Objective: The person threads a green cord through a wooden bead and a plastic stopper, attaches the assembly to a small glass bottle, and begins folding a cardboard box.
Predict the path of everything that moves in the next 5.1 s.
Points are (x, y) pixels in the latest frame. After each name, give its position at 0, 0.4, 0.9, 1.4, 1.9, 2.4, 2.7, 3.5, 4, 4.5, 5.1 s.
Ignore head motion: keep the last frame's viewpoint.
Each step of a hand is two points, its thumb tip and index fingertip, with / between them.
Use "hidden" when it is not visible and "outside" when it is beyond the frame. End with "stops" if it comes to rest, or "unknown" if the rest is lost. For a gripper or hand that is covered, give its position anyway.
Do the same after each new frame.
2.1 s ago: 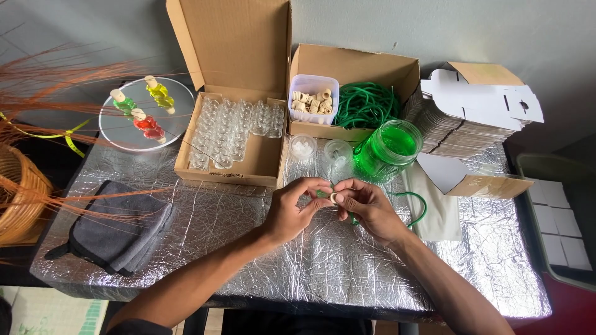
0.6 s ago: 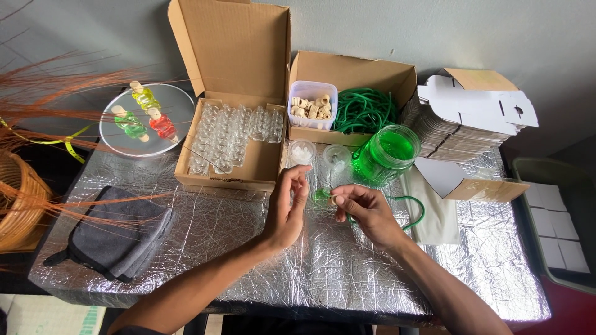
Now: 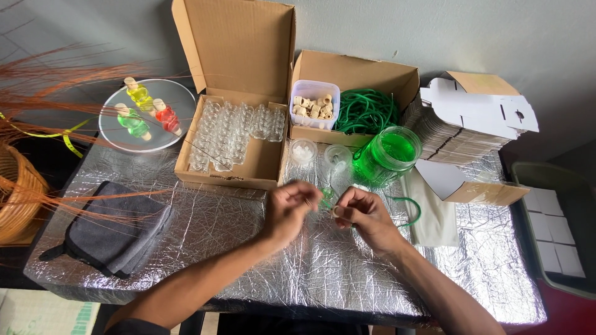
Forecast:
green cord: (412, 205) (394, 201) (356, 208) (322, 189) (316, 205) (326, 212) (333, 211) (334, 216) (335, 207) (337, 205) (330, 209)
left hand: (318, 195)/(321, 196) (330, 201)/(338, 190) (309, 185)/(317, 197) (324, 193)/(332, 191) (298, 176)/(309, 187) (302, 177)/(313, 184) (327, 207)/(330, 216) (332, 221)/(330, 225) (328, 211)/(335, 201) (320, 202)/(324, 205) (323, 216)/(316, 208)
right hand: (337, 210)/(339, 208) (342, 203)/(344, 201) (336, 217)/(339, 213) (336, 202)/(339, 200) (334, 215)/(340, 214) (370, 182)/(364, 185) (352, 193)/(347, 199) (335, 219)/(331, 213) (348, 215)/(337, 201) (362, 198)/(354, 185) (349, 192)/(353, 183)

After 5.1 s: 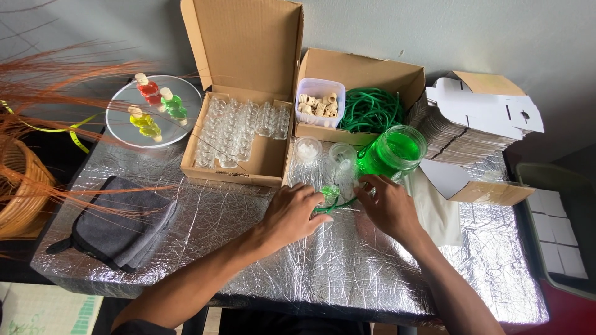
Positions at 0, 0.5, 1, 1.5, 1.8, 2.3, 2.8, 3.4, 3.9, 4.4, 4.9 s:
green cord: (335, 207) (341, 213) (341, 216) (351, 205) (365, 190) (340, 209) (327, 231) (323, 238) (317, 242) stops
left hand: (328, 213)/(321, 205) (331, 210)/(331, 212) (337, 216)/(339, 216) (342, 223)/(339, 223) (337, 210)/(334, 219) (347, 225)/(344, 210) (339, 203)/(337, 223) (341, 208)/(343, 223) (339, 215)/(339, 229) stops
right hand: (355, 190)/(358, 181) (356, 180)/(348, 190) (347, 192)/(345, 192) (371, 183)/(370, 181) (419, 163)/(415, 159) (347, 196)/(346, 189) (348, 197)/(345, 189) (340, 203)/(332, 195) (337, 211)/(330, 204) (339, 208)/(336, 206) (335, 209)/(334, 208)

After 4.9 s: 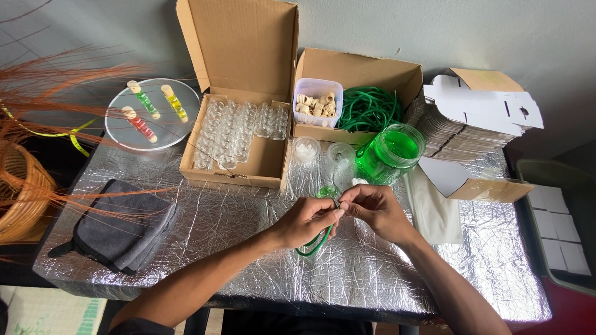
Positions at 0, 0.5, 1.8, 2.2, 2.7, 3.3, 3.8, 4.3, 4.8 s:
right hand: (332, 210)/(331, 208) (333, 210)/(331, 207) (334, 209)/(333, 206) (330, 211)/(329, 208) (331, 209)/(332, 208) (329, 210)/(325, 206) (331, 210)/(330, 204) (345, 195)/(343, 196) (340, 206)/(339, 200)

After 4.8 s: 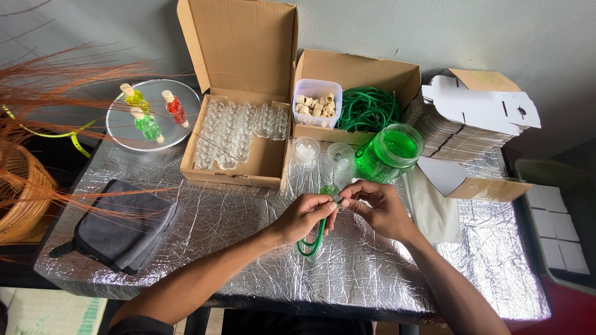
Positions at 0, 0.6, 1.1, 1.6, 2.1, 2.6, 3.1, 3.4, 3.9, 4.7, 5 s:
green cord: (316, 240) (315, 240) (316, 239) (306, 215) (317, 217) stops
left hand: (335, 205)/(335, 224) (336, 207)/(334, 225) (333, 204)/(333, 222) (317, 175)/(321, 196) (319, 181)/(320, 196) stops
right hand: (341, 205)/(339, 198) (357, 185)/(359, 182) (355, 181)/(355, 177) (362, 187)/(364, 188) (354, 182)/(353, 175) (353, 139)/(345, 137) (307, 103)/(311, 105) (295, 110)/(310, 102) (319, 96)/(316, 97) (325, 110)/(322, 114) (321, 90)/(316, 91)

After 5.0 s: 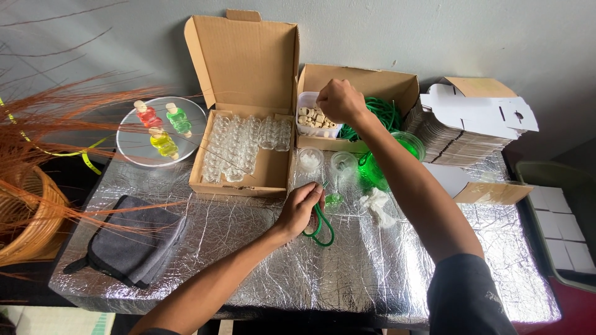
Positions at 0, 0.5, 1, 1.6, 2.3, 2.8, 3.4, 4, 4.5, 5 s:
green cord: (321, 225) (321, 226) (320, 225) (321, 225) (321, 226) (323, 228) (324, 237) (328, 242) stops
left hand: (322, 188)/(325, 202) (321, 188)/(325, 203) (321, 188)/(325, 203) (320, 188)/(324, 204) (321, 189)/(325, 204) (324, 192)/(327, 211) (334, 206)/(337, 222) (339, 214)/(340, 226) (344, 210)/(348, 222) (343, 213)/(342, 227)
right hand: (323, 103)/(318, 104) (316, 120)/(307, 122) (316, 121)/(309, 123) (320, 120)/(314, 122) (315, 108)/(320, 107) (342, 178)/(345, 195) (359, 207)/(355, 190) (347, 221)/(348, 211) (348, 218)/(350, 209) (353, 214)/(359, 205)

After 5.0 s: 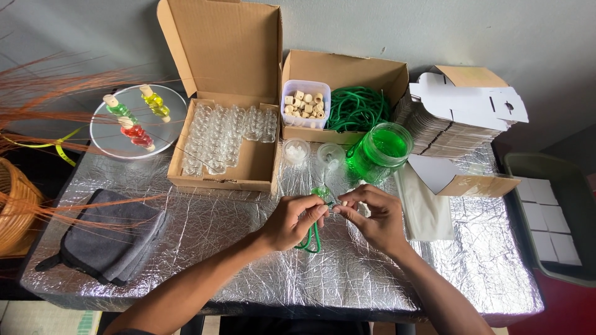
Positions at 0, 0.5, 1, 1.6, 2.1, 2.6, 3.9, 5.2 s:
green cord: (312, 238) (312, 238) (312, 239) (307, 247) stops
small wooden bead: (344, 203) (345, 202) (343, 207) (335, 212) (338, 214) (330, 208) hidden hidden
right hand: (334, 210)/(339, 200) (331, 209)/(336, 198) (330, 213)/(334, 202) (325, 221)/(327, 209) (326, 224)/(327, 209) (331, 213)/(327, 206) (339, 203)/(349, 200) (339, 209)/(330, 207)

